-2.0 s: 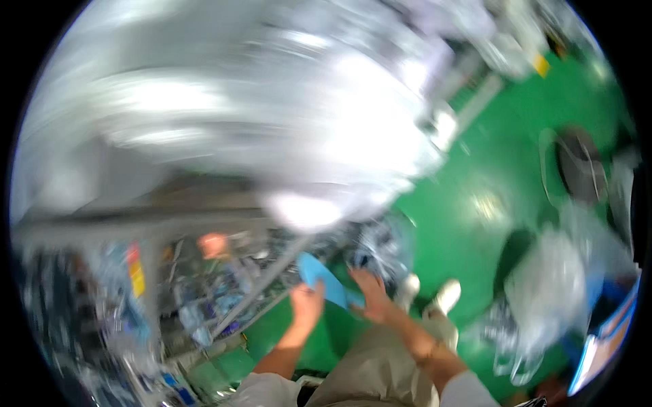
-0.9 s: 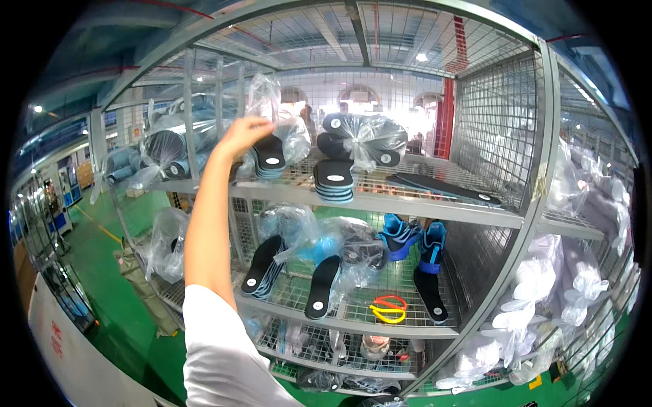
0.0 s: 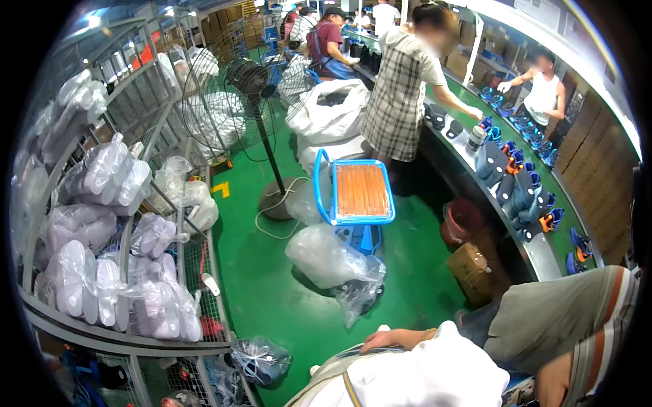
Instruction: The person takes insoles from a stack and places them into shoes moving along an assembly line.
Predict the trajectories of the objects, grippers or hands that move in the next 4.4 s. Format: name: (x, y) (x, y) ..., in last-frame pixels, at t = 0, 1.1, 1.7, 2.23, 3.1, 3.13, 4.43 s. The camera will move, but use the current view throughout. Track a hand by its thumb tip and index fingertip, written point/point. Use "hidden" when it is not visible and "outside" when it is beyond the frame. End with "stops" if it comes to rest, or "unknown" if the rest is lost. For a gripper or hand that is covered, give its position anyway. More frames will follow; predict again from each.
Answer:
black insole with blue underside: hidden (497, 186) (508, 158) (509, 163) (517, 142) (517, 139) (494, 134)
black insole with blue underside: hidden (445, 110) (475, 106) (463, 123) (457, 122) stops
left hand: (91, 376)/(86, 369) (447, 112)/(447, 112) (474, 104)/(476, 104) (468, 114)/(467, 116) (496, 126)/(502, 122) (499, 127)/(504, 125) (499, 119)/(497, 123)
right hand: (359, 352)/(362, 349) (501, 182)/(497, 186) (497, 155)/(506, 154) (499, 163)/(510, 163) (516, 142)/(519, 145) (516, 139)/(519, 142) (493, 135)/(494, 137)

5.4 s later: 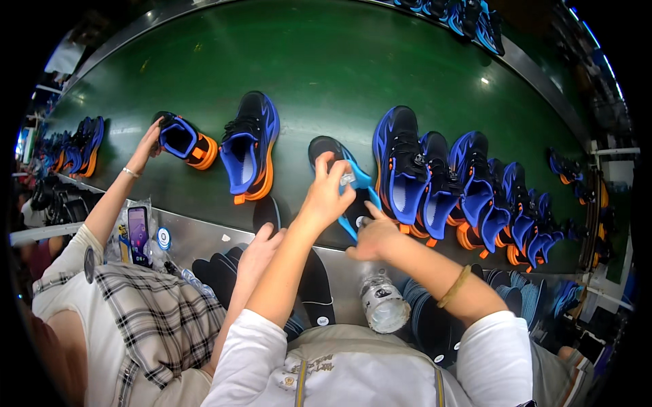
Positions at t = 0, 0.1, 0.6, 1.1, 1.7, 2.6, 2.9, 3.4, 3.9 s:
black insole with blue underside: (357, 211) (358, 208) (355, 212) (364, 64) hidden hidden hidden hidden hidden
black and light-blue sneaker: (344, 185) (346, 185) (336, 193) (326, 73) (441, 56) stops
black, blue and orange sneaker: (400, 168) (400, 168) (400, 168) (400, 168) (400, 168) (453, 172) (450, 181) (449, 189) (447, 202)
black, blue and orange sneaker: (437, 185) (437, 185) (437, 185) (437, 185) (437, 185) (488, 193) stops
black, blue and orange sneaker: (472, 177) (472, 177) (472, 177) (472, 177) (472, 177) (510, 189) (509, 183) stops
black, blue and orange sneaker: (493, 206) (493, 206) (493, 206) (493, 206) (490, 208) (527, 203) stops
black, blue and orange sneaker: (514, 200) (514, 200) (514, 200) (514, 200) (514, 200) (543, 207) stops
black insole with blue underside: hidden hidden hidden hidden hidden (486, 320) (486, 320) (512, 318) (458, 217)
left hand: (350, 183)/(345, 164) (351, 188)/(347, 169) (334, 191)/(331, 180) (306, 204)/(309, 212) (403, 333)/(413, 326) (490, 240)/(487, 215) (475, 208)/(483, 178) (464, 154)/(451, 162) (465, 171)/(455, 184)
right hand: (349, 250)/(368, 243) (358, 253)/(373, 244) (367, 258)/(371, 246) (398, 128)/(397, 105) (515, 222)/(519, 197) (519, 229)/(530, 217) (446, 351)/(465, 337) (506, 347)/(521, 335) (467, 237)/(469, 236)

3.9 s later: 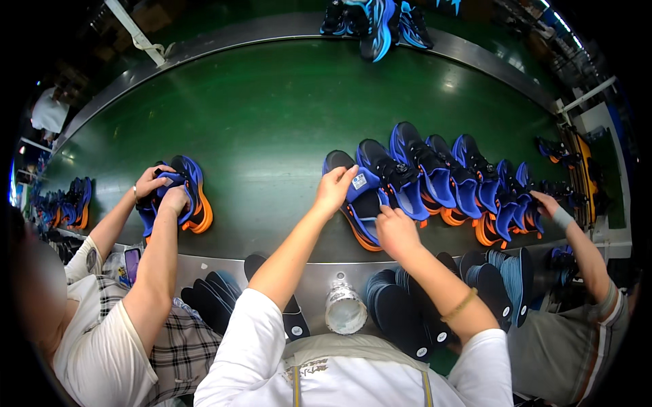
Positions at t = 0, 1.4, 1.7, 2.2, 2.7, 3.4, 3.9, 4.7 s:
black, blue and orange sneaker: (356, 199) (350, 198) (347, 198) (348, 202) (336, 198) stops
black, blue and orange sneaker: (392, 181) (392, 181) (392, 181) (392, 181) (392, 181) (392, 181) (388, 183) (400, 206)
black insole with blue underside: (368, 210) (363, 211) (360, 212) (365, 222) (342, 210) stops
black insole with blue underside: hidden hidden hidden hidden (447, 295) (453, 299) (464, 239) (472, 241)
left hand: (356, 167)/(353, 181) (351, 173)/(342, 187) (343, 172)/(335, 162) (358, 215)/(350, 201) (323, 186)/(330, 175) (310, 127)/(312, 125) (397, 163)/(377, 148) (400, 189)/(387, 172)
right hand: (379, 225)/(382, 224) (367, 227)/(371, 225) (365, 239)/(371, 234) (384, 275)/(387, 268) (397, 276)/(399, 261) (453, 336)/(468, 313) (468, 234)/(463, 235) (481, 235)/(475, 238)

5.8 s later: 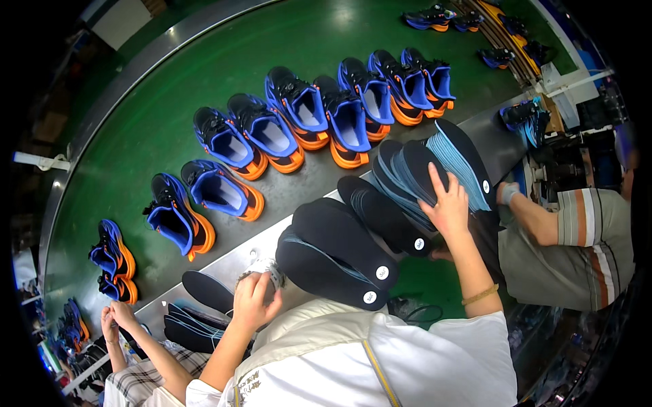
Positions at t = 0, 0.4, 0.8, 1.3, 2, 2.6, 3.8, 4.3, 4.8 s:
black, blue and orange sneaker: (222, 189) (222, 189) (222, 189) (222, 189) (222, 189) (222, 189) (205, 194) (210, 184) (209, 182)
stack of black and blue insoles: (461, 166) (461, 166) (437, 165) (446, 165) stops
black insole with blue underside: hidden hidden hidden (463, 162) (478, 160) (479, 155) (368, 140) (226, 182) (224, 182)
left hand: (275, 292)/(269, 275) (364, 199)/(350, 184) (429, 163)/(390, 150) (398, 164)/(368, 147) (277, 193)/(272, 186) (249, 197)/(242, 191) (201, 188)/(171, 176) (191, 163)/(197, 172) (193, 165)/(199, 169)
right hand: (424, 203)/(431, 164) (477, 163)/(494, 134) (458, 164)/(443, 152) (467, 191)/(471, 168) (476, 179)/(482, 165) (481, 182)/(489, 166) (381, 140)/(384, 153) (227, 191)/(229, 185) (233, 196)/(236, 191)

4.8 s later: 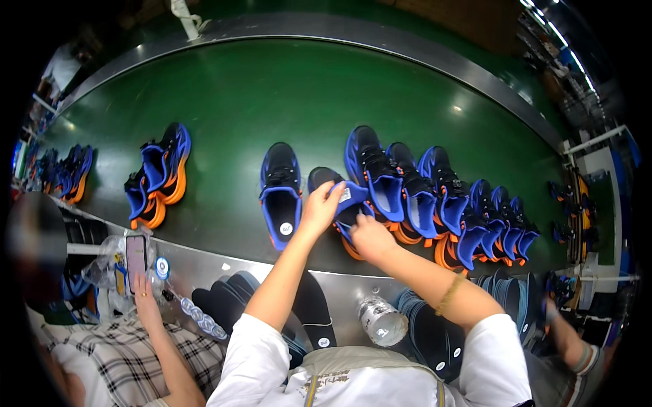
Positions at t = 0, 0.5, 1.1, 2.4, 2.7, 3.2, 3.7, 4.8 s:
black, blue and orange sneaker: (341, 209) (336, 209) (339, 215) (311, 234) (295, 211) (282, 197) stops
black, blue and orange sneaker: (374, 173) (374, 173) (374, 173) (374, 173) (374, 173) (352, 164) (419, 208) (405, 220)
black, blue and orange sneaker: (412, 191) (412, 191) (412, 191) (412, 191) (412, 191) (386, 188) (451, 212) (449, 210)
black, blue and orange sneaker: (445, 188) (445, 188) (445, 188) (445, 188) (445, 188) (421, 203) (474, 200) (477, 202)
black, blue and orange sneaker: (467, 229) (467, 229) (467, 229) (467, 229) (467, 229) (447, 225) (496, 217) (500, 214)
black insole with blue underside: (350, 218) (344, 220) (354, 232) (320, 235) hidden hidden hidden hidden
left hand: (344, 186)/(338, 191) (337, 188)/(334, 197) (290, 187)/(276, 155) (311, 265)/(319, 205) (294, 204)/(286, 203) (379, 238)/(377, 208) (451, 250)/(458, 232) (409, 194)/(400, 191)
right hand: (355, 237)/(357, 233) (351, 236)/(351, 232) (359, 264)/(361, 251) (359, 249)/(357, 246) (417, 247)/(411, 224) (412, 247)/(412, 244) (481, 236)/(484, 231) (463, 279)/(465, 276)

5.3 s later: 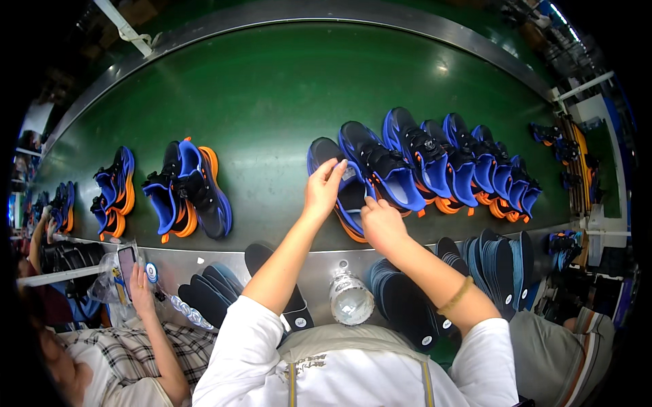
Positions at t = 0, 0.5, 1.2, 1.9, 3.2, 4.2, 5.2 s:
black, blue and orange sneaker: (339, 188) (340, 190) (347, 193) (338, 198) (312, 179) stops
black, blue and orange sneaker: (382, 167) (382, 167) (382, 167) (382, 167) (369, 171) (375, 184) (376, 187)
black insole with blue underside: (352, 200) (351, 202) (356, 203) (353, 221) (319, 198) stops
black insole with blue underside: hidden hidden hidden hidden (457, 224) (385, 194) (395, 208)
left hand: (340, 163)/(337, 161) (341, 166)/(334, 166) (334, 166)/(329, 159) (340, 199)/(336, 185) (386, 164)/(366, 134) (379, 162)/(376, 166) (392, 182)/(379, 151)
right hand: (366, 222)/(366, 217) (363, 226)/(368, 219) (359, 219)/(360, 216) (372, 265)/(374, 254) (465, 223)/(462, 227) (395, 210)/(394, 206) (401, 236)/(411, 234)

